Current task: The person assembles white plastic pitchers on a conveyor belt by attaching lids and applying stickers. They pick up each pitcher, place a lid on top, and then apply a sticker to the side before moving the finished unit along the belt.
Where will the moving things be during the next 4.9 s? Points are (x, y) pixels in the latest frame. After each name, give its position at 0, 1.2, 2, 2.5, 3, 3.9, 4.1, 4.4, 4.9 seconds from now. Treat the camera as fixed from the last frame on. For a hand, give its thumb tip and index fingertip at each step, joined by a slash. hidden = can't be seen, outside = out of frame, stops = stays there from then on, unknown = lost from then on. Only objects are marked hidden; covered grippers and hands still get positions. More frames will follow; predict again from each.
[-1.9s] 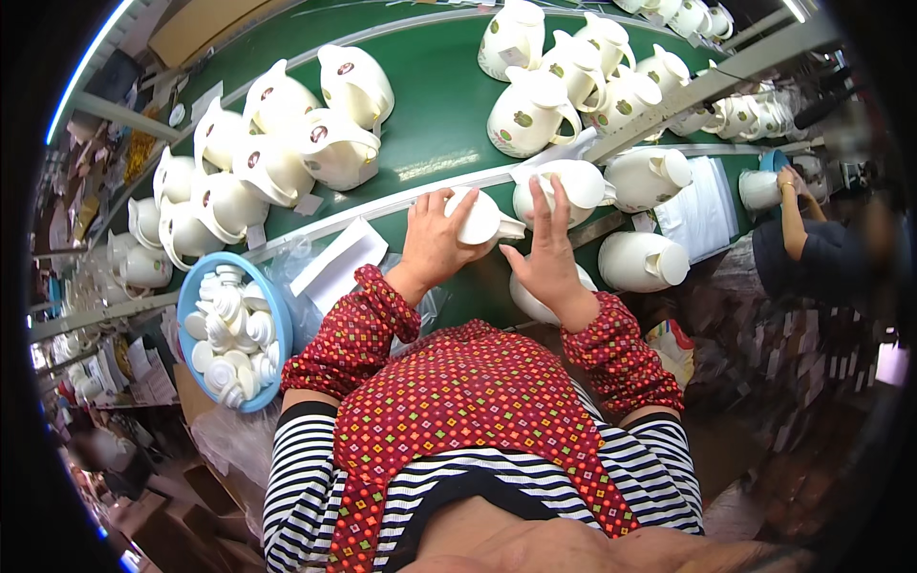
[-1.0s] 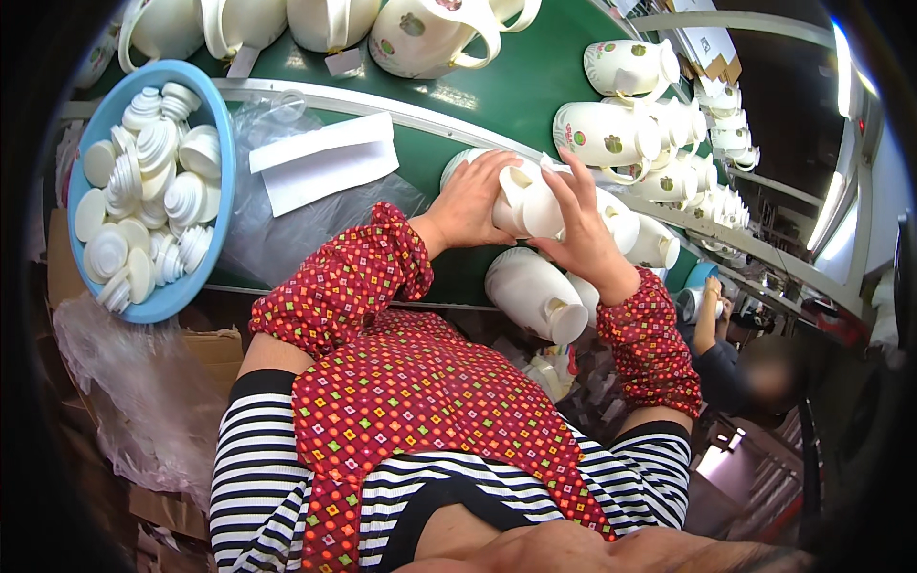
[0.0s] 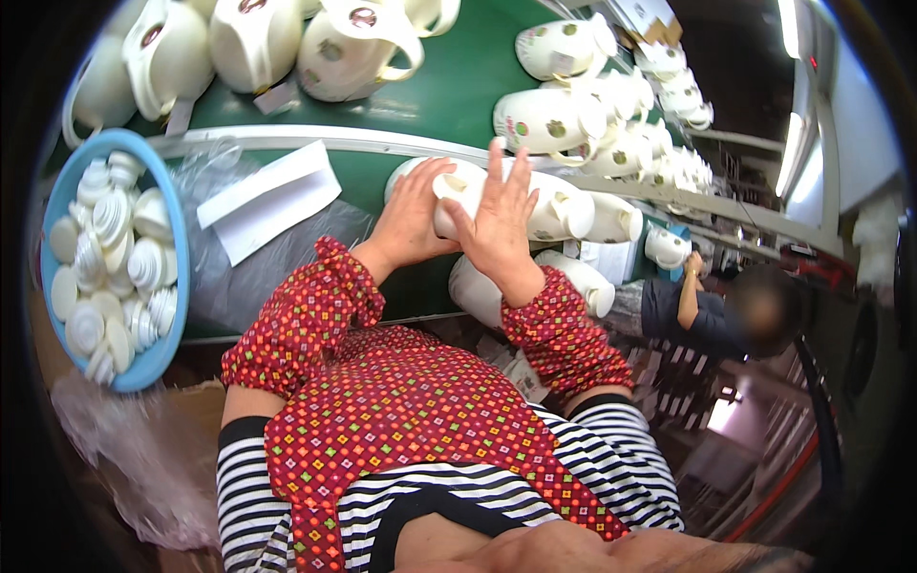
white plastic pitcher: (441, 198) (440, 201) (457, 200) (454, 203) (454, 205) (473, 198) (482, 118) (529, 65) (534, 62)
left hand: (462, 240)/(453, 165) (454, 238)/(444, 168) (477, 239)/(468, 180) (465, 228)/(483, 161) (442, 228)/(483, 174) (435, 220)/(471, 160) (476, 125)/(511, 73) (528, 62)/(560, 37) outside
right hand: (440, 204)/(497, 145) (433, 238)/(489, 157) (539, 215)/(534, 166) (512, 199)/(501, 157) (512, 194)/(495, 157) (547, 232)/(539, 182) (605, 279)/(576, 218) (615, 292)/(583, 235) (628, 292)/(596, 242)

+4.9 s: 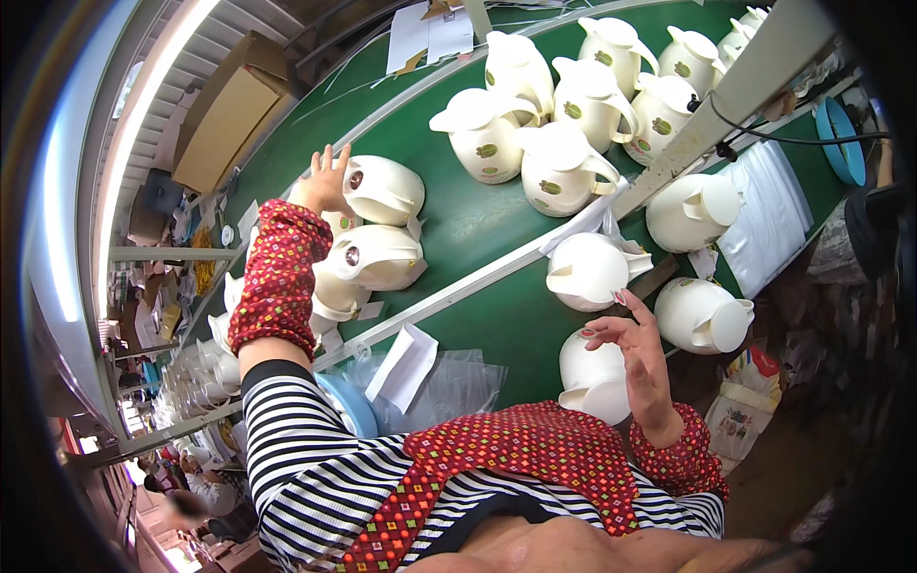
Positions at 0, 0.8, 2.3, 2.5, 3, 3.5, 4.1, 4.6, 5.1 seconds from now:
white plastic pitcher: (381, 189) (433, 307) (430, 424) (435, 397) (480, 209) stops
white plastic pitcher: (377, 258) (377, 258) (377, 258) (377, 258) (377, 258) (382, 261) (435, 364) (416, 441) (407, 447)
left hand: (348, 216)/(350, 143) (413, 247)/(422, 256) (410, 356)/(437, 346) (393, 343)/(414, 323) (503, 214)/(476, 169) (393, 277)/(360, 215) (386, 315)/(421, 300) (409, 367)/(460, 341) (393, 375)/(441, 352)
right hand: (640, 361)/(619, 292) (492, 448)/(505, 347) (433, 467)/(404, 396) (454, 489)/(420, 393) (510, 400)/(545, 321) (528, 383)/(530, 337) (455, 507)/(433, 486) (448, 487)/(442, 472) (442, 474)/(439, 450)

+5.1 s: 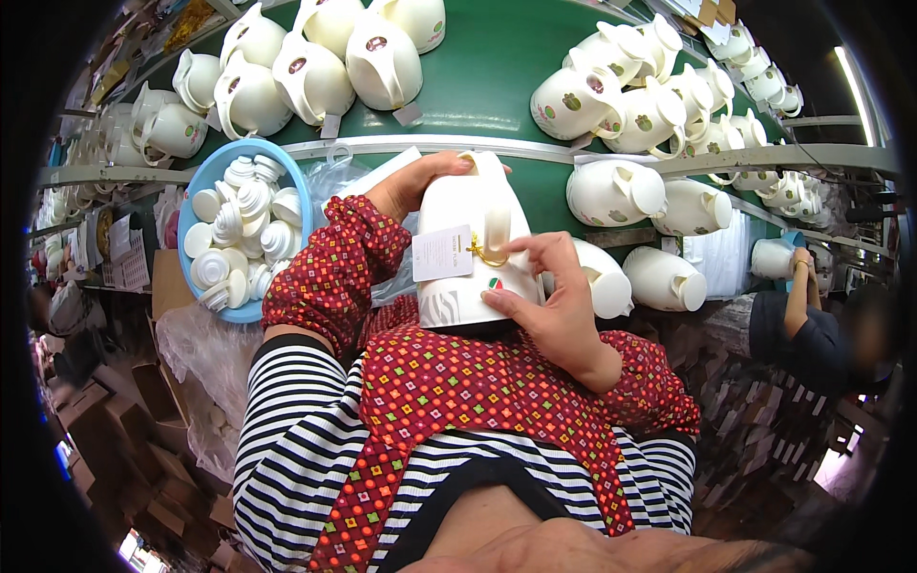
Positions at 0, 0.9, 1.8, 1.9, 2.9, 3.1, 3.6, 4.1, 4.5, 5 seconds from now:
white plastic pitcher: (474, 244) (526, 37) (541, 37) stops
folded sticker sheet: (387, 169) (387, 169) (398, 192) (398, 198) (355, 290) (343, 285) (312, 338) (334, 230) (369, 228) (374, 200)
left hand: (471, 163)/(507, 175) (531, 44)/(559, 18) (364, 211)/(379, 186) (367, 218)/(383, 192) (359, 274)/(360, 257) (366, 275)/(369, 259) (366, 291)/(400, 248) (382, 258)/(391, 189) (394, 234)/(409, 221) (411, 228)/(415, 214)
right hand: (493, 297)/(505, 263) (549, 249)/(581, 206) (464, 184)/(469, 171) (459, 181)/(463, 169) (441, 260)/(441, 203) (402, 278)/(404, 224) (375, 259)/(387, 202) (389, 225)/(418, 163) (414, 227)/(413, 192) (414, 222)/(414, 211)

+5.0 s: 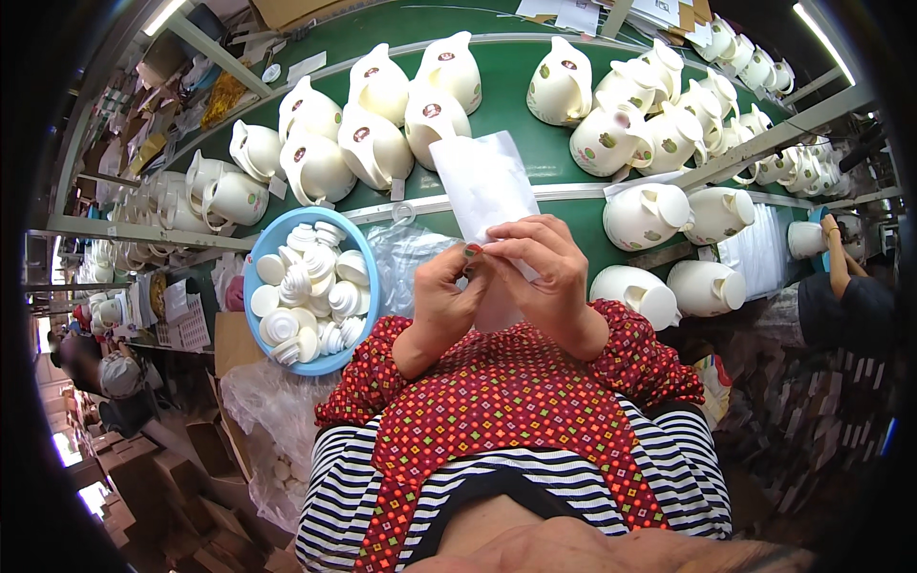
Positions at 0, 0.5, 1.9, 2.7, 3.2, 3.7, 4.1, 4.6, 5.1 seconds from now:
white plastic pitcher: (436, 123) (436, 123) (436, 123) (461, 143) (476, 216) (466, 241) (457, 234) stops
folded sticker sheet: (487, 226) (485, 213) (468, 256) (446, 274) stops
left hand: (486, 266)/(488, 254) (493, 262)/(486, 225) (450, 256)/(445, 248) (449, 141)/(445, 126) (435, 248)/(412, 205) (412, 268)/(397, 230) (402, 263)/(385, 227) (398, 265)/(387, 232) (387, 265)/(387, 236)
right hand: (491, 257)/(492, 248) (502, 260)/(510, 210) (525, 263)/(528, 238) (596, 223)/(619, 191) (560, 229)/(585, 177) (550, 235)/(577, 183) (533, 259)/(561, 194) (524, 249)/(550, 187) (530, 231)/(580, 172)

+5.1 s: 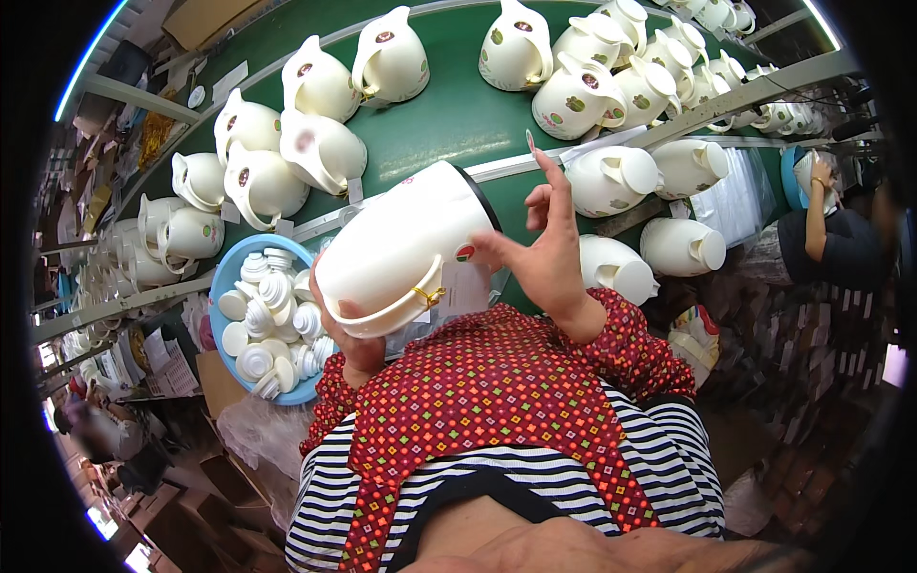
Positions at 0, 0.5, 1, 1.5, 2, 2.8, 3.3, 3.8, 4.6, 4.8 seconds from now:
white plastic pitcher: (404, 251) (470, 139) (514, 99) stops
white plastic pitcher: (391, 60) (391, 60) (391, 60) (397, 83) (446, 193) (439, 259) (439, 247) (411, 115) (427, 53) (427, 53)
left hand: (339, 297)/(335, 258) (464, 152)/(442, 136) (482, 68)/(487, 51) (382, 86)/(389, 66) (390, 166)/(400, 169) (390, 289)/(387, 262) (389, 286)/(361, 247) (403, 120)/(396, 103) (406, 262)/(379, 237) (397, 296)/(389, 273)
right hand: (484, 236)/(533, 161) (542, 181)/(578, 142) (585, 155)/(583, 151) (583, 150)/(578, 146) (513, 212)/(509, 211) (498, 256)/(509, 252) (495, 226)/(528, 193) (499, 202)/(517, 178) (443, 236)/(451, 219) (424, 220)/(433, 216)

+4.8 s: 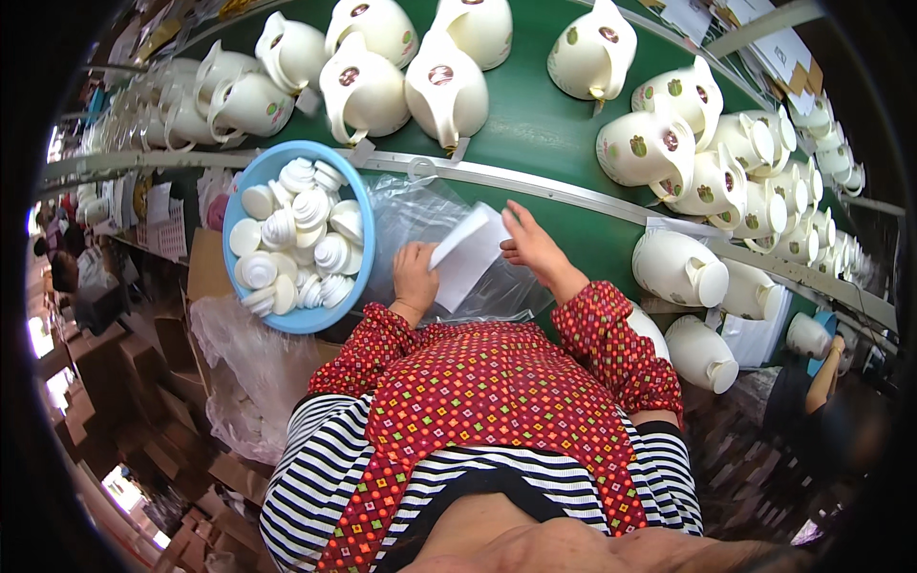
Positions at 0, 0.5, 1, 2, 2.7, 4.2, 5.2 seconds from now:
white plastic pitcher: (446, 92) (446, 92) (446, 92) (446, 92) (446, 92) (446, 92) (465, 279)
folded sticker sheet: (467, 255) (455, 267) (468, 311) (450, 363) (445, 337) (435, 287) (435, 287)
left hand: (432, 268)/(436, 242) (409, 304)/(384, 242) (411, 338)/(402, 270) (377, 304)/(365, 307) (382, 305)/(371, 305) (431, 150)/(435, 103) (480, 211)/(477, 222)
right hand: (502, 216)/(508, 210) (525, 280)/(521, 254) (542, 345)/(539, 311) (548, 352)/(541, 351) (530, 353)/(567, 322) (549, 308)/(609, 254) (485, 349)/(527, 284)

